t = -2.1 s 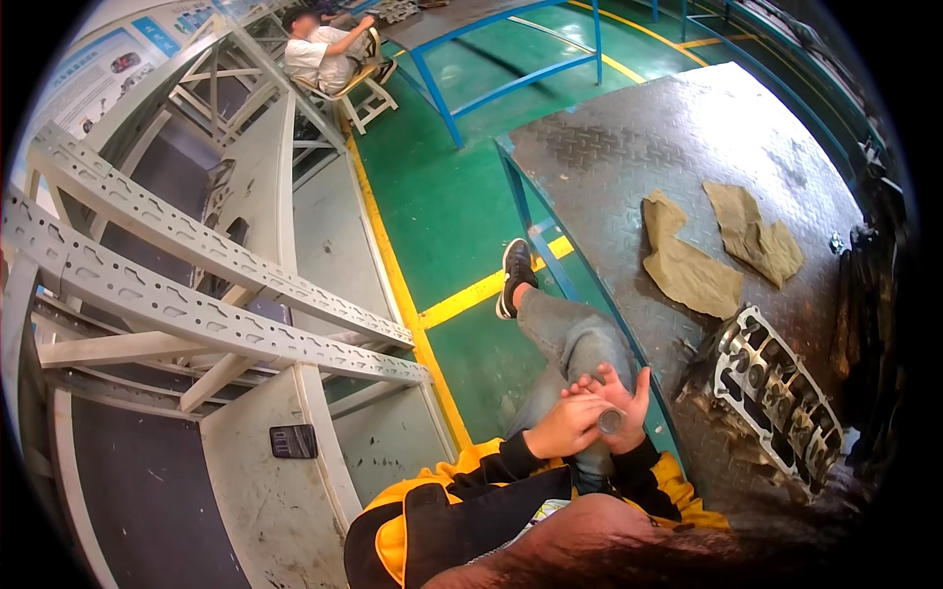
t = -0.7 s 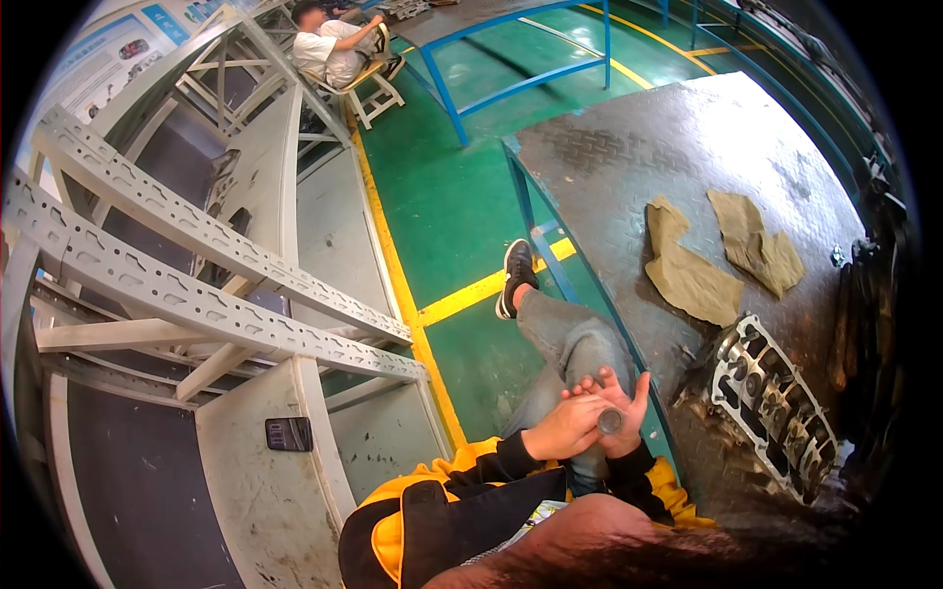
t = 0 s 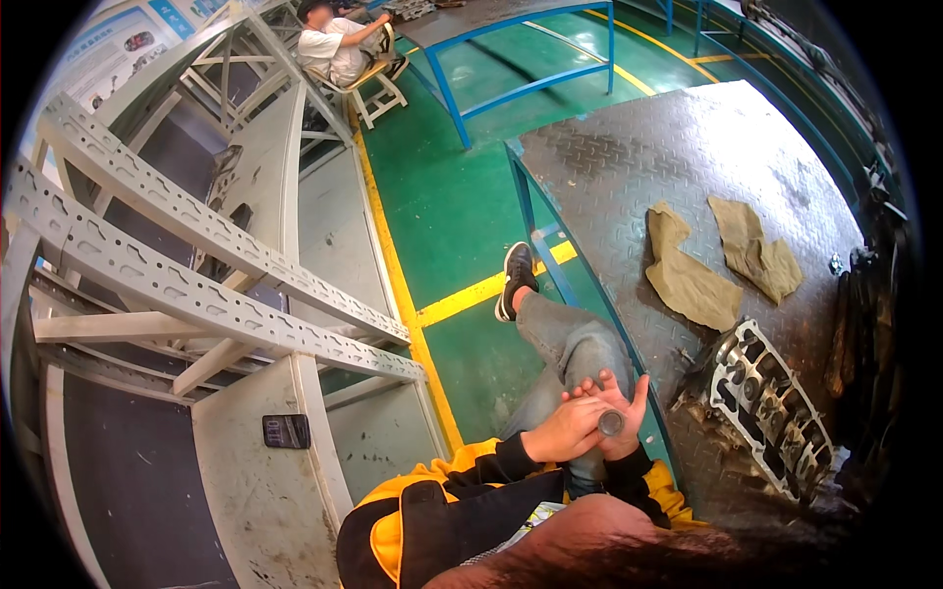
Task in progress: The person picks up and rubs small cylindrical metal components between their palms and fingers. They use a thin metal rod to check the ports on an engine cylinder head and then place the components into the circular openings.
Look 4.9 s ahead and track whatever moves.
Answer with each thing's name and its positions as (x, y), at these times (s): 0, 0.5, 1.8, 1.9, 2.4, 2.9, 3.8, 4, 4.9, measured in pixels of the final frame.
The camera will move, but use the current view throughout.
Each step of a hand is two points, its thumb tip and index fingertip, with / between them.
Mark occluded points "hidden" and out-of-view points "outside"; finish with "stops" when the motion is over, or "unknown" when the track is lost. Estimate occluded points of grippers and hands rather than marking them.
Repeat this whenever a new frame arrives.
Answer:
metal engine valve with thin stem and round head: (610, 423) (611, 422) (610, 427) (611, 426) (604, 429) (595, 434) (586, 442) (592, 453) (592, 437)
left hand: (600, 431)/(618, 416) (602, 430)/(619, 415) (604, 431)/(618, 420) (605, 432)/(619, 420) (601, 439)/(620, 421) (598, 441)/(617, 425) (605, 447)/(614, 440) (604, 447)/(620, 436) (605, 434)/(620, 417)
right hand: (649, 374)/(606, 377) (651, 374)/(606, 377) (647, 375)/(605, 379) (647, 375)/(606, 380) (645, 377)/(602, 385) (642, 378)/(600, 388) (636, 390)/(597, 399) (635, 389)/(601, 397) (629, 387)/(583, 392)

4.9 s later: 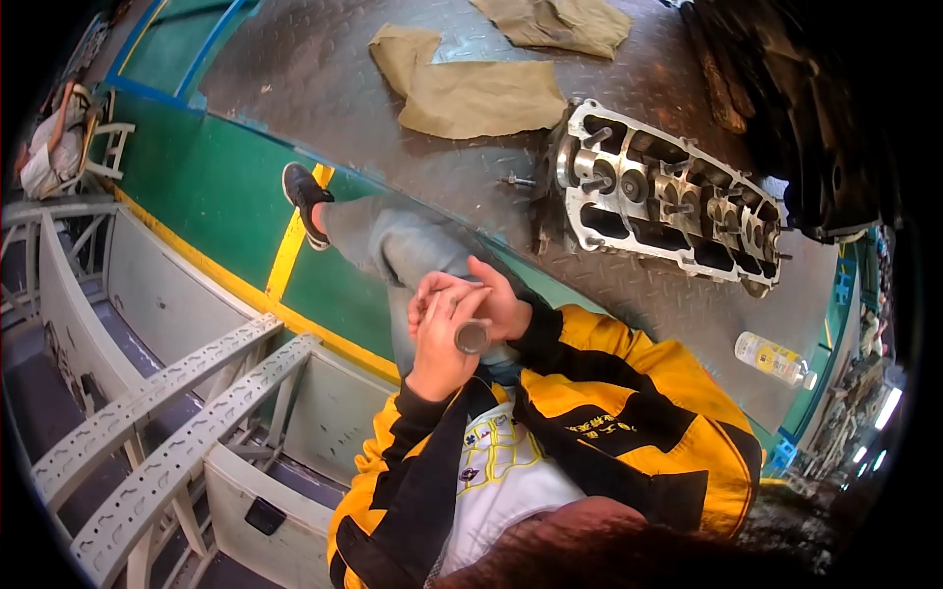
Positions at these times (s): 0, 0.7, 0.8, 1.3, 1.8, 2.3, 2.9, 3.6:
metal engine valve with thin stem and round head: (471, 336) (497, 288) (527, 322) (536, 298) (553, 381) (562, 301) (542, 301) (528, 286)
left hand: (484, 321)/(488, 294) (485, 305)/(486, 293) (503, 335)/(510, 330) (539, 318)/(560, 314) (537, 364)/(566, 350) (557, 334)/(561, 326) (548, 338)/(541, 343) (539, 327)/(535, 343)
right hand: (475, 253)/(427, 297) (482, 239)/(438, 284) (483, 240)/(443, 283) (470, 248)/(428, 296) stops

